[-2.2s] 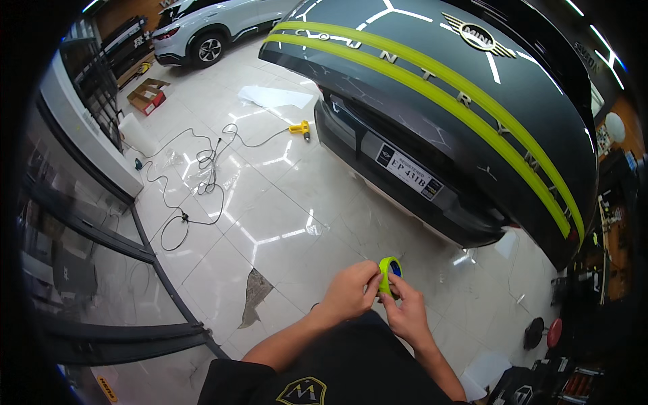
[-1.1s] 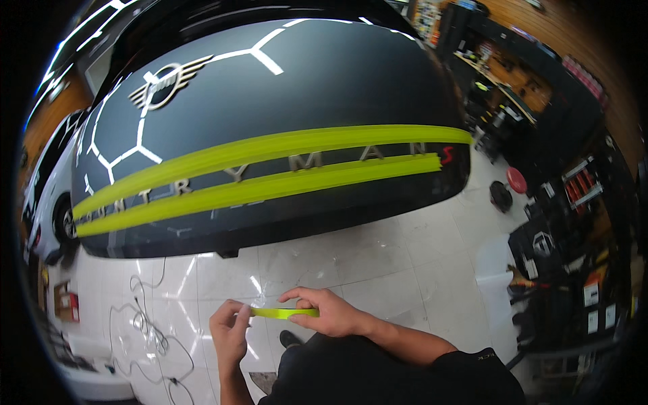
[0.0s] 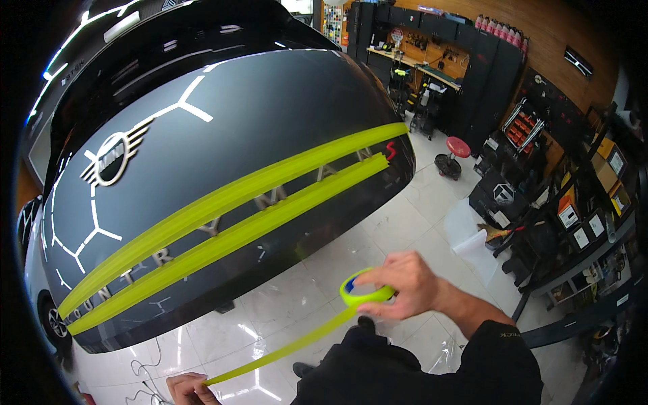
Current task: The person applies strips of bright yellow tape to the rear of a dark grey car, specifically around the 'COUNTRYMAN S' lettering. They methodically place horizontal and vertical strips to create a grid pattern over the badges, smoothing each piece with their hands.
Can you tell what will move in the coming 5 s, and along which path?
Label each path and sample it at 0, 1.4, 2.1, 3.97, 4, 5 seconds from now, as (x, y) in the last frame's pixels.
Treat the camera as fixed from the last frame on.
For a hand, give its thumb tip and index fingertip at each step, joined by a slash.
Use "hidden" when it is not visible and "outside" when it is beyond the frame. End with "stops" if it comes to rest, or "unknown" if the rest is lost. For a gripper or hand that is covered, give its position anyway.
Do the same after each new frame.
roll of bright yellow tape: (367, 289) (432, 153) (428, 150) stops
left hand: (198, 382)/(204, 383) (353, 198)/(355, 207) (349, 195)/(351, 205) (362, 216)/(330, 203) (359, 219)/(327, 204) (384, 201)/(341, 194)
right hand: (365, 306)/(361, 284) (428, 158)/(424, 146) (421, 155)/(418, 144) stops

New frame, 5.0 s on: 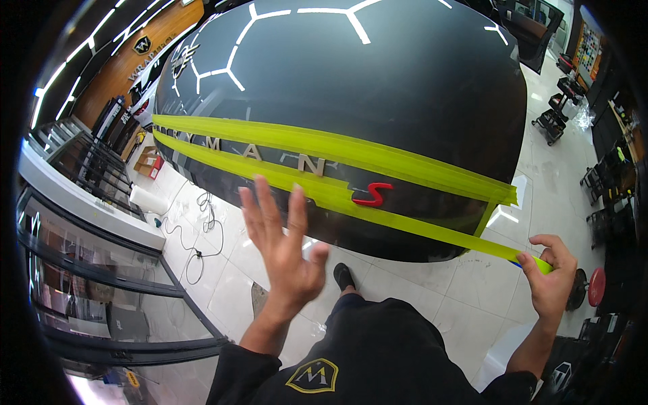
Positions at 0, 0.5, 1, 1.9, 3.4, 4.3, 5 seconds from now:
roll of bright yellow tape: (535, 263) (531, 263) (523, 252) (506, 234) (494, 234) (520, 247) (466, 289)
left hand: (329, 246)/(308, 188) (356, 248)/(332, 189) unknown
right hand: (523, 256)/(534, 244) (519, 254)/(529, 259) (508, 244)/(519, 248) (493, 226)/(504, 231) (498, 243)/(514, 223) (525, 242)/(534, 243) (455, 309)/(477, 293)

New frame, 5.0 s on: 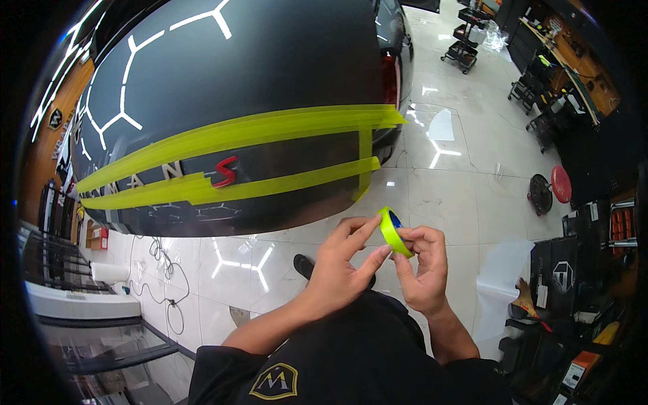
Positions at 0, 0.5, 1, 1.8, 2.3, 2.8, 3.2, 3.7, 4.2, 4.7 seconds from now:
roll of bright yellow tape: (395, 232) (360, 253) (331, 272) (314, 285) (338, 269) (348, 253) (342, 266) (354, 272) (476, 194) (460, 166)
left hand: (385, 252)/(383, 216) (352, 266)/(350, 249) (317, 278)/(315, 265) (293, 294)/(293, 285) (318, 284)/(316, 277) (327, 277)/(313, 258) (319, 264)/(315, 261) (246, 276)/(242, 281) (187, 208)/(188, 223) (190, 199)/(189, 212)
right hand: (395, 257)/(409, 232) (359, 274)/(365, 252) (325, 290)/(326, 264) (302, 305)/(290, 284) (336, 293)/(317, 256) (354, 264)/(341, 220) (348, 273)/(336, 235) (379, 302)/(359, 254) (477, 199)/(483, 172) (456, 163)/(465, 138)

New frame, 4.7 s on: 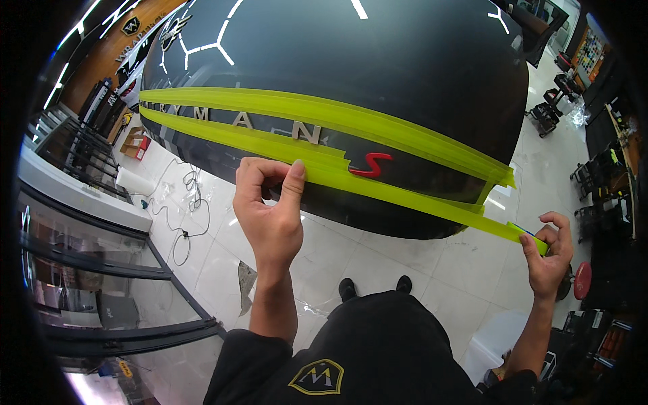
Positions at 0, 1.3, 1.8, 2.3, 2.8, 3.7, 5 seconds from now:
roll of bright yellow tape: (529, 239) (523, 237) (519, 231) (512, 223) (506, 218) (508, 219) (492, 217)
left hand: (300, 166)/(291, 178) (280, 157)/(260, 144) (273, 157)/(256, 142) (272, 156)/(254, 142) (271, 157)/(254, 142) (422, 250)/(367, 175) (453, 262)/(469, 210)
right hand: (526, 235)/(542, 219) (519, 232)/(536, 215) (512, 225)/(529, 211) (504, 216)/(519, 202) (496, 212)/(510, 198) (498, 212)/(511, 196) (504, 230)/(511, 193)

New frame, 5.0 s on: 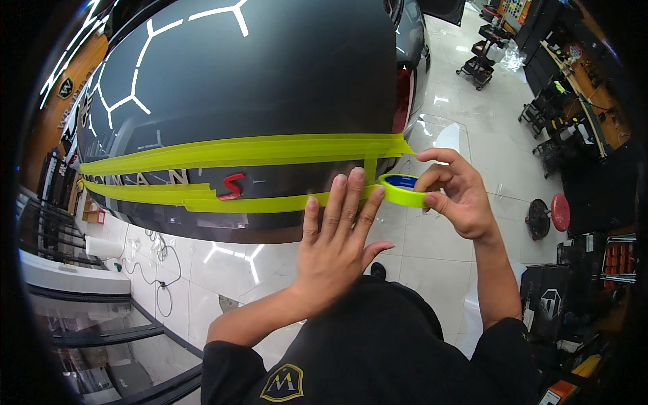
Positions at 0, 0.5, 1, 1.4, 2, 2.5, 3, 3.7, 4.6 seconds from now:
roll of bright yellow tape: (405, 190) (405, 189) (416, 188) (413, 187) (398, 251) (343, 271) (317, 293) (313, 299) (294, 300)
left hand: (383, 246)/(377, 191) (388, 244)/(385, 190) (391, 239)/(387, 186) (386, 236)/(383, 185) (386, 286)/(404, 260) (342, 282)/(337, 248) (311, 306)/(312, 284) (298, 289)/(297, 290) (254, 179)/(262, 159)
right hand: (422, 199)/(421, 158) (415, 188)/(419, 173) (404, 192)/(409, 190) (397, 185)/(410, 187) (399, 243)/(401, 247) (344, 294)/(347, 268) (316, 317)/(319, 295) (315, 320)/(313, 287) (290, 341)/(338, 293)

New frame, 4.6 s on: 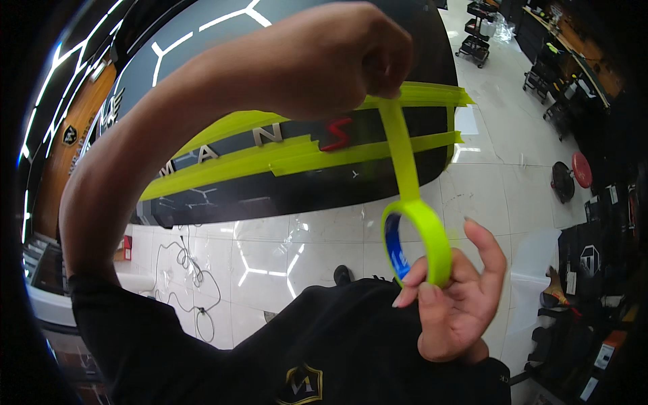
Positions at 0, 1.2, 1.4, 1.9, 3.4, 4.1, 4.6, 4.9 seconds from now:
roll of bright yellow tape: (416, 245) (397, 257) (395, 255) (392, 253) (383, 251) stops
left hand: (385, 101)/(385, 87) (343, 71)/(358, 85) (355, 69)/(368, 83) (344, 72)/(347, 77) (345, 74)/(340, 73) (350, 75)/(338, 74) (353, 68)/(355, 53) (339, 70)/(349, 65)
right hand: (422, 293)/(457, 224) (397, 281)/(393, 234) (396, 276)/(392, 229) (389, 267)/(387, 223) (380, 260)/(377, 217) (386, 265)/(381, 220) (380, 256)/(375, 212) (381, 257)/(375, 212)

